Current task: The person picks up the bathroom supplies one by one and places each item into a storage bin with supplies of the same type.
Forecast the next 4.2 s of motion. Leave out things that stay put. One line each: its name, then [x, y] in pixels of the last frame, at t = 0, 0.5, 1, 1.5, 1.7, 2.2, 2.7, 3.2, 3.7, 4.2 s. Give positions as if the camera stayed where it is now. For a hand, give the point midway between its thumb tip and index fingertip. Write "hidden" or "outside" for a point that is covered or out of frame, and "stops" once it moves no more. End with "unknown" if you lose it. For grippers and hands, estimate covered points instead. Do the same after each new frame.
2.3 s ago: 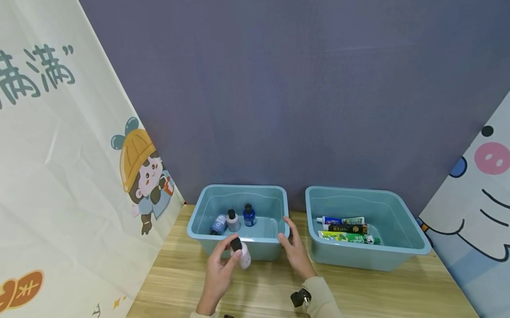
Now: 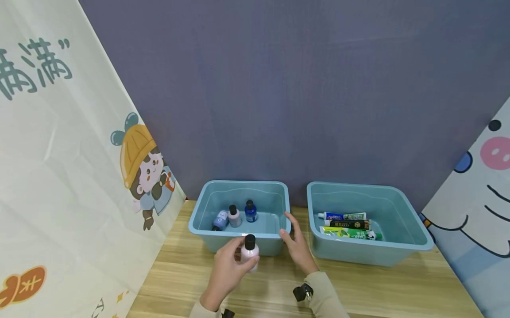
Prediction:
pale pink bottle with black cap: [250, 253] [242, 232] [237, 217] [244, 211] [246, 210] [248, 208] [249, 208] [250, 210] [250, 211] [247, 215]
left hand: [257, 250] [247, 228] [242, 215] [248, 209] [251, 208] [254, 206] [255, 207] [255, 208] [255, 210] [251, 214]

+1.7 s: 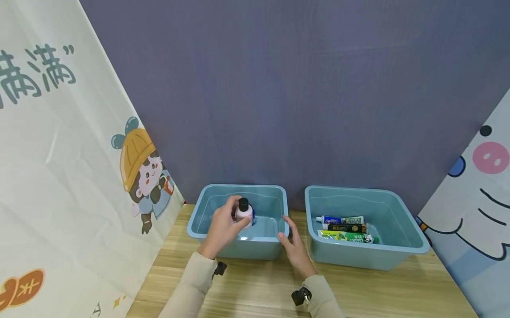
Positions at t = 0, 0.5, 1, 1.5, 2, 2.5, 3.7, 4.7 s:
pale pink bottle with black cap: [245, 212] [247, 211] [247, 211] [248, 212] [249, 214] [246, 218] [244, 225] [244, 225]
left hand: [249, 211] [252, 209] [253, 210] [254, 211] [253, 213] [249, 218] [251, 212] [254, 224]

